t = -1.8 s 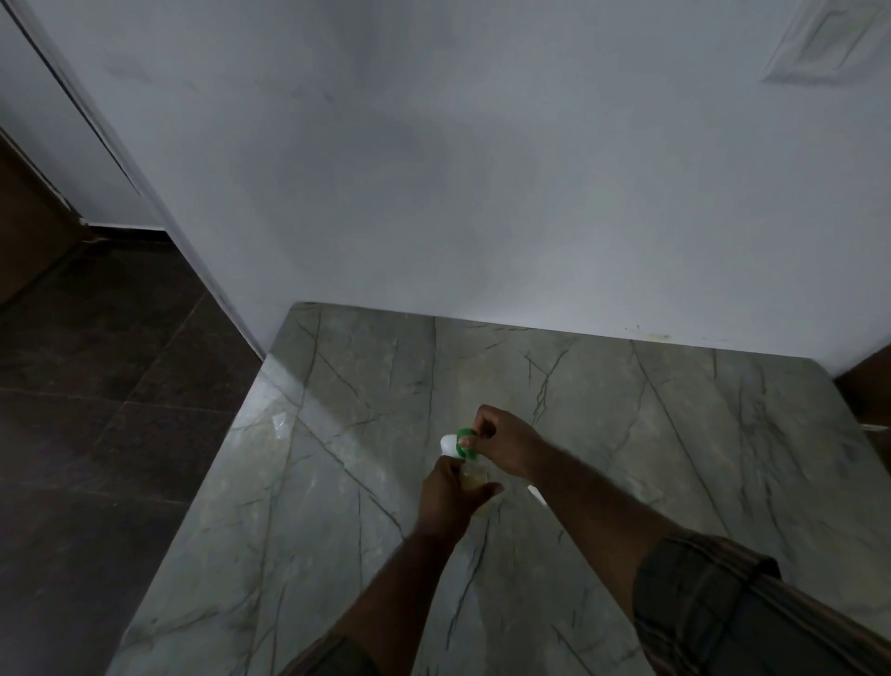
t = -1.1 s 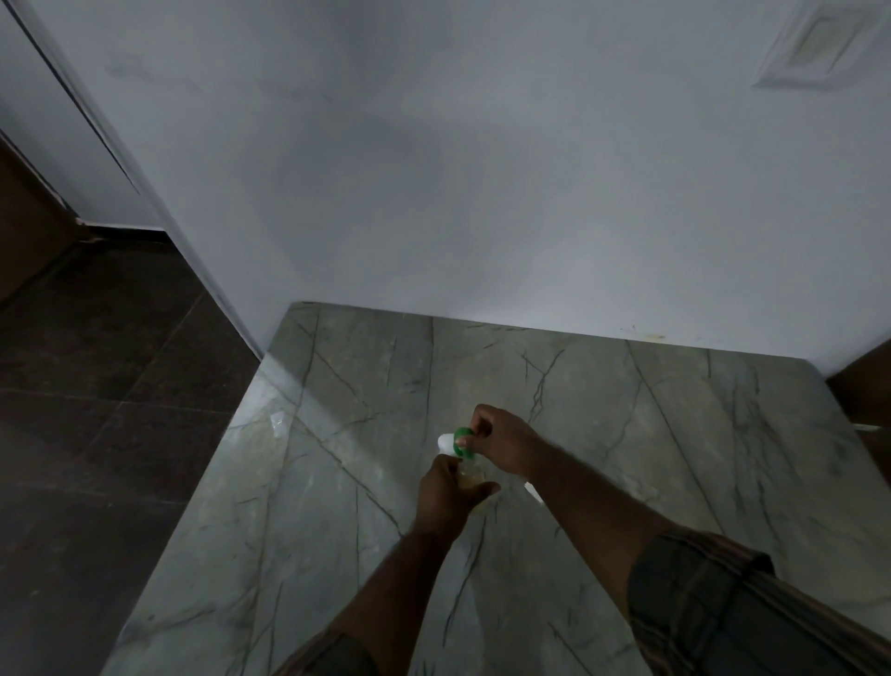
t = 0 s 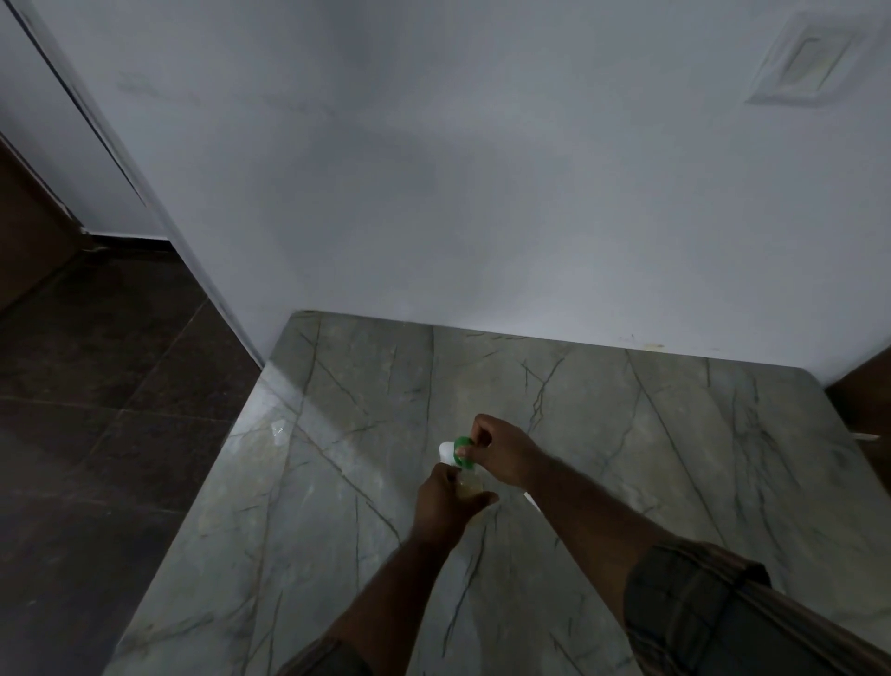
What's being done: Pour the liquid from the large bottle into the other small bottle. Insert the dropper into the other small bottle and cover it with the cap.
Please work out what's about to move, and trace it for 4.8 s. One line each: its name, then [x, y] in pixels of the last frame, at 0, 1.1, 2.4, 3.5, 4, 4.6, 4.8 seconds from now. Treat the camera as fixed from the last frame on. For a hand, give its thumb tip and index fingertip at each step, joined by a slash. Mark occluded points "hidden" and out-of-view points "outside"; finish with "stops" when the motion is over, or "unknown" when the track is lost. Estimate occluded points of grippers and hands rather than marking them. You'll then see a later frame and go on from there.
small clear plastic bottle: [468, 486] [470, 484] [474, 474] [476, 470] [470, 481] [481, 489] [480, 490]
right hand: [458, 449]/[476, 447] [460, 447]/[479, 446] [465, 435]/[481, 433] [462, 435]/[479, 436] [602, 495]/[601, 514] [528, 504]/[546, 494] [530, 496]/[541, 495]

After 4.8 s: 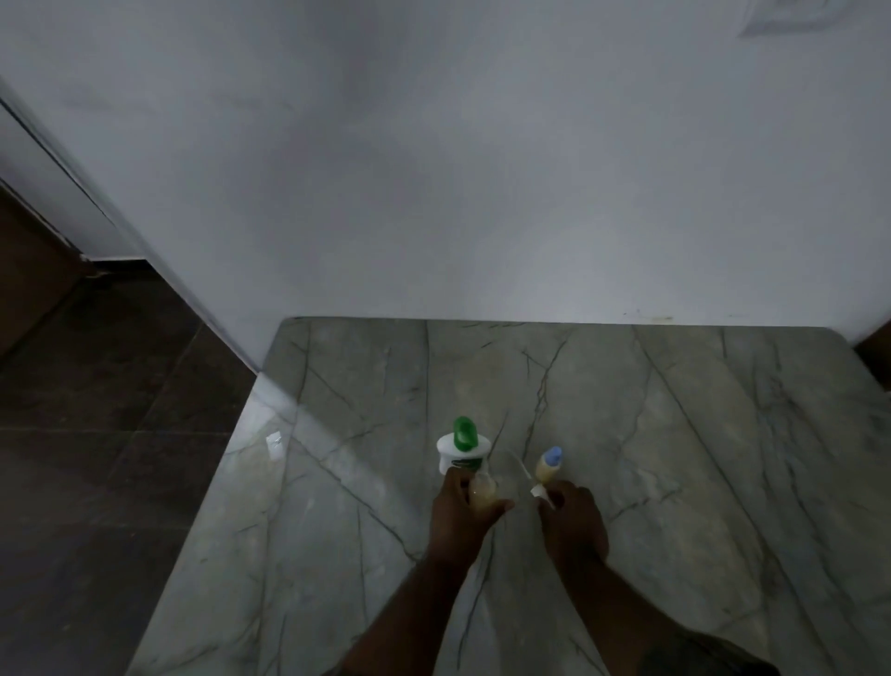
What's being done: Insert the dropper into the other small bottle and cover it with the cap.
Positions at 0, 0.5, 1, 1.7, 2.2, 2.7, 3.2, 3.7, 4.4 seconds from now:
small clear plastic bottle: [482, 492] [501, 497] [504, 497] [510, 503] [508, 504] [509, 512] [514, 508] [507, 509] [515, 522]
white dropper cap with tube: [540, 492] [590, 506] [571, 482] [536, 482] [514, 486] [516, 489] [519, 491] [512, 498] [519, 509]
left hand: [512, 507]/[482, 488] [529, 512]/[502, 490] [532, 512]/[504, 488] [538, 519]/[514, 495] [533, 513]/[512, 497] [533, 519]/[510, 499] [536, 522]/[514, 504] [533, 521]/[512, 497] [537, 540]/[517, 517]
right hand: [538, 492]/[550, 489] [583, 515]/[582, 493] [560, 488]/[555, 471] [529, 479]/[518, 467] [508, 481]/[513, 474] unknown

